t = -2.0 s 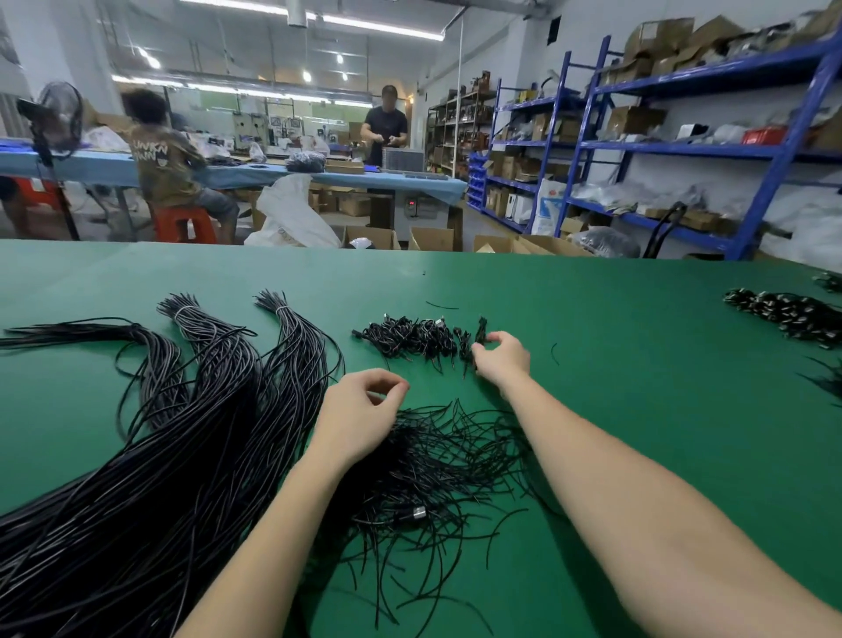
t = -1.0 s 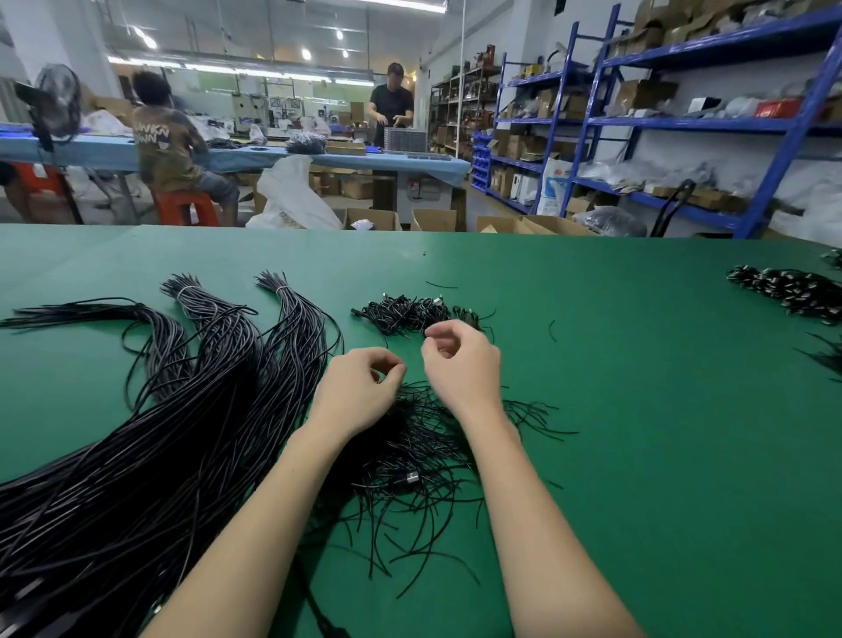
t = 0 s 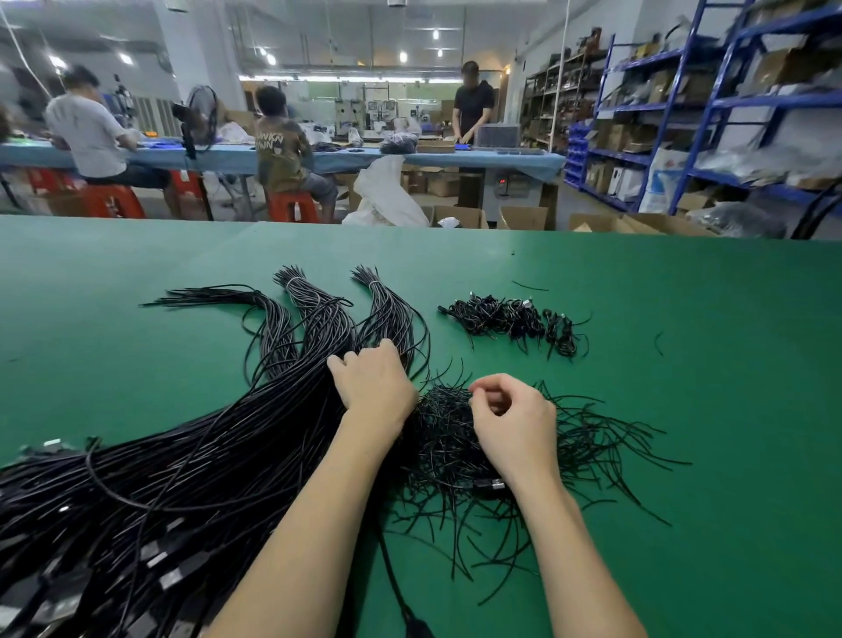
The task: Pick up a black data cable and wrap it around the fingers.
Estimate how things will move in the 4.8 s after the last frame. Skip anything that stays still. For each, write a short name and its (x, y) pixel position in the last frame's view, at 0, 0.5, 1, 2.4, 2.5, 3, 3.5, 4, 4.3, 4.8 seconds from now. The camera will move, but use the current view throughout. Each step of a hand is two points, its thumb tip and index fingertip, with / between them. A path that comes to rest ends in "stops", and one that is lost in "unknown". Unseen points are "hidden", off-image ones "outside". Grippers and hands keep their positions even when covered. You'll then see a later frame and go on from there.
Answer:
black USB data cable: hidden hidden (427, 358) (653, 313) (590, 327) (588, 286) (481, 363) (466, 342) (464, 343) (461, 383)
left hand: (393, 379)/(388, 363) (389, 376)/(393, 368) (416, 349)/(422, 364) (425, 377)/(422, 373) (432, 374)/(428, 371) (548, 311)/(581, 372) (436, 266)/(490, 266) (453, 265)/(505, 266) (445, 251)/(505, 246) (524, 316)/(573, 383)
right hand: (478, 391)/(467, 393) (480, 387)/(467, 388) (471, 374)/(460, 373) (647, 281)/(628, 280) (577, 316)/(570, 312) (615, 269)/(613, 268) (547, 382)/(598, 405) (470, 355)/(469, 380) (477, 369)/(475, 421) (509, 365)/(533, 384)

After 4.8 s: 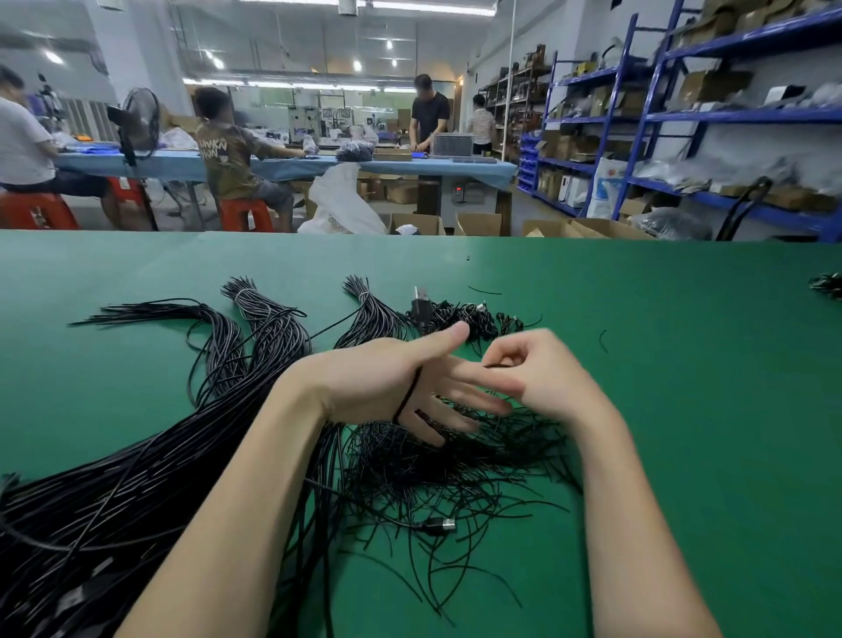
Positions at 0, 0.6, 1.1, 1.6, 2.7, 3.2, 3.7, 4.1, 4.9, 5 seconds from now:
black USB data cable: (410, 388) (403, 338) (395, 373) (401, 334) (412, 356) (417, 349) (426, 347) (419, 354) (444, 382) (443, 377)
left hand: (467, 320)/(516, 381) (414, 270)/(467, 263) (447, 318)/(485, 380) (394, 271)/(441, 268) (423, 308)/(462, 349) (447, 345)/(458, 349) (450, 341)/(474, 366) (433, 315)/(461, 338) (486, 393)/(500, 399) (485, 392)/(499, 404)
right hand: (458, 368)/(482, 386) (413, 369)/(408, 412) (450, 376)/(460, 378) (433, 335)/(419, 357) (455, 337)/(441, 329) (444, 351)/(442, 339) (481, 319)/(475, 311) (447, 336)/(452, 324) (418, 351)/(421, 350) (425, 338)/(435, 354)

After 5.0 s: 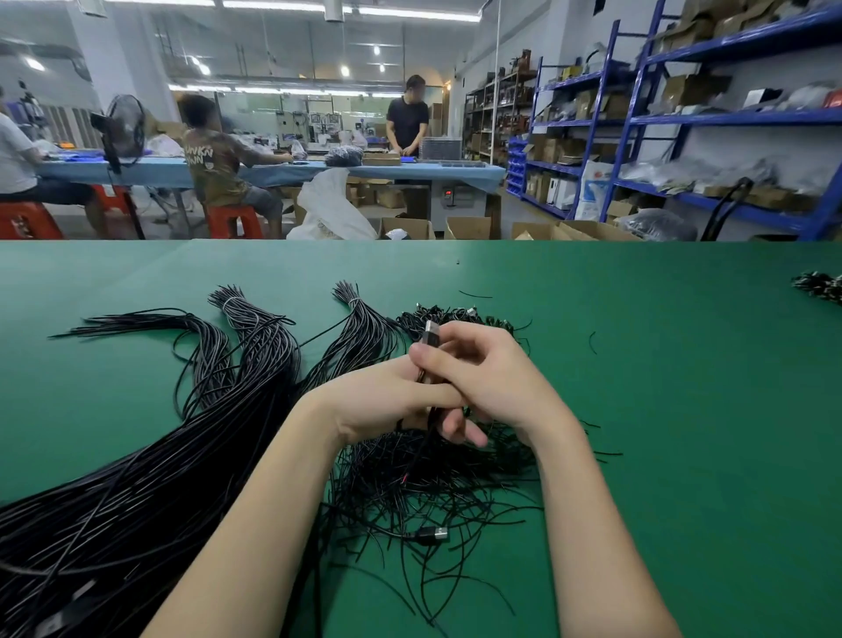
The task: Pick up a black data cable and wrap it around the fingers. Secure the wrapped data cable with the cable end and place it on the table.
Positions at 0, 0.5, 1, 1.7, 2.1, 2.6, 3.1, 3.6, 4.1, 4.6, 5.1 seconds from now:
black USB data cable: (432, 384) (438, 358) (434, 356) (438, 355) (430, 372) (412, 365) (418, 355) (437, 354) (434, 371) (446, 368) (452, 359)
left hand: (474, 397)/(487, 409) (440, 330)/(452, 353) (430, 322)/(438, 347) (431, 334)/(441, 352) (447, 354)/(464, 367) (419, 332)/(422, 337) (433, 341)/(430, 357) (445, 381)/(462, 378) (438, 387)/(455, 370) (452, 361)/(445, 363) (457, 360)/(455, 361)
right hand: (413, 345)/(423, 360) (456, 333)/(450, 340) (450, 339)/(453, 326) (438, 345)/(439, 335) (434, 348)/(437, 350) (410, 401)/(415, 419) (439, 349)/(430, 346) (430, 344)/(431, 346) (425, 350)/(419, 359) (452, 333)/(449, 356) (459, 336)/(455, 347)

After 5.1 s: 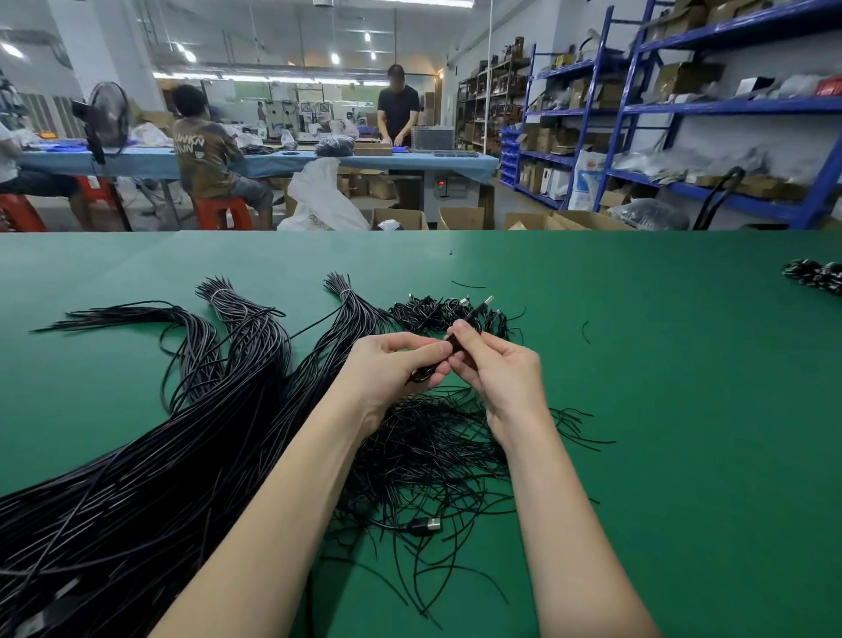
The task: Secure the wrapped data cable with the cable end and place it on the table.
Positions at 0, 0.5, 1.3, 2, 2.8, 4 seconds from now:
black USB data cable: (445, 350) (404, 343) (408, 344) (424, 344) (442, 342) (457, 430)
thin black twist tie: hidden (430, 423) (493, 311) (429, 352) (443, 351) (444, 412)
left hand: (450, 351)/(447, 352) (411, 342)/(409, 343) (413, 346)/(411, 347) (423, 347)/(420, 349) (442, 352)/(442, 348) (438, 424)/(435, 425)
right hand: (451, 327)/(447, 337) (425, 424)/(427, 423) (503, 313)/(514, 299) (432, 358)/(428, 360) (439, 353)/(442, 359) (441, 412)/(443, 416)

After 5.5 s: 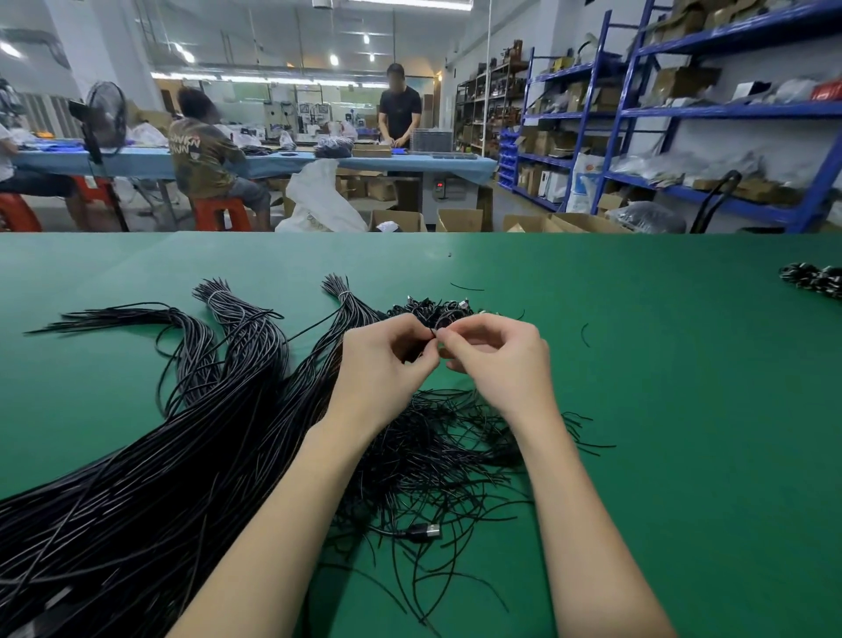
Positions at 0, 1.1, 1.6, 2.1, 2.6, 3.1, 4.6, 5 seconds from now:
black USB data cable: (429, 342) (440, 333) (440, 352) (425, 344) (426, 346) (435, 323) (429, 343) (438, 333)
left hand: (434, 346)/(433, 349) (446, 341)/(440, 330) (439, 351)/(444, 337) (432, 338)/(434, 332) (430, 344)/(434, 338) (439, 339)/(439, 328) (430, 336)/(434, 342) (438, 343)/(442, 324)

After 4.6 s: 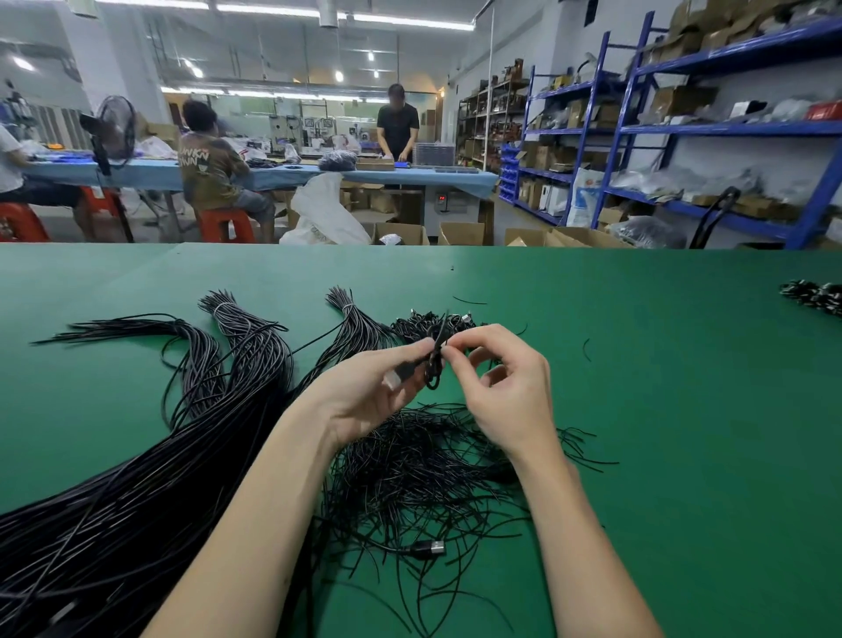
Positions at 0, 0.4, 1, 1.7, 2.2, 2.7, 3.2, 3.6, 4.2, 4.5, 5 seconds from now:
black USB data cable: (434, 358) (443, 348) (441, 362) (445, 346) (428, 363) (447, 343) (427, 345) (420, 350) (441, 347) (426, 348) (426, 349)
left hand: (436, 351)/(439, 357) (443, 357)/(447, 339) (446, 358)/(454, 358) (447, 359)/(449, 346) (433, 355)/(443, 360) (448, 345)/(446, 333) (432, 339)/(438, 345) (429, 347)/(431, 351) (443, 343)/(445, 341) (435, 347)/(440, 351) (434, 344)/(444, 349)
right hand: (447, 349)/(445, 351) (458, 346)/(452, 349) (447, 355)/(448, 354) (452, 345)/(449, 352) (441, 366)/(445, 349) (450, 340)/(454, 348) (438, 339)/(435, 346) (426, 358)/(426, 358) (447, 341)/(448, 356) (450, 347)/(446, 344) (445, 335)/(446, 343)

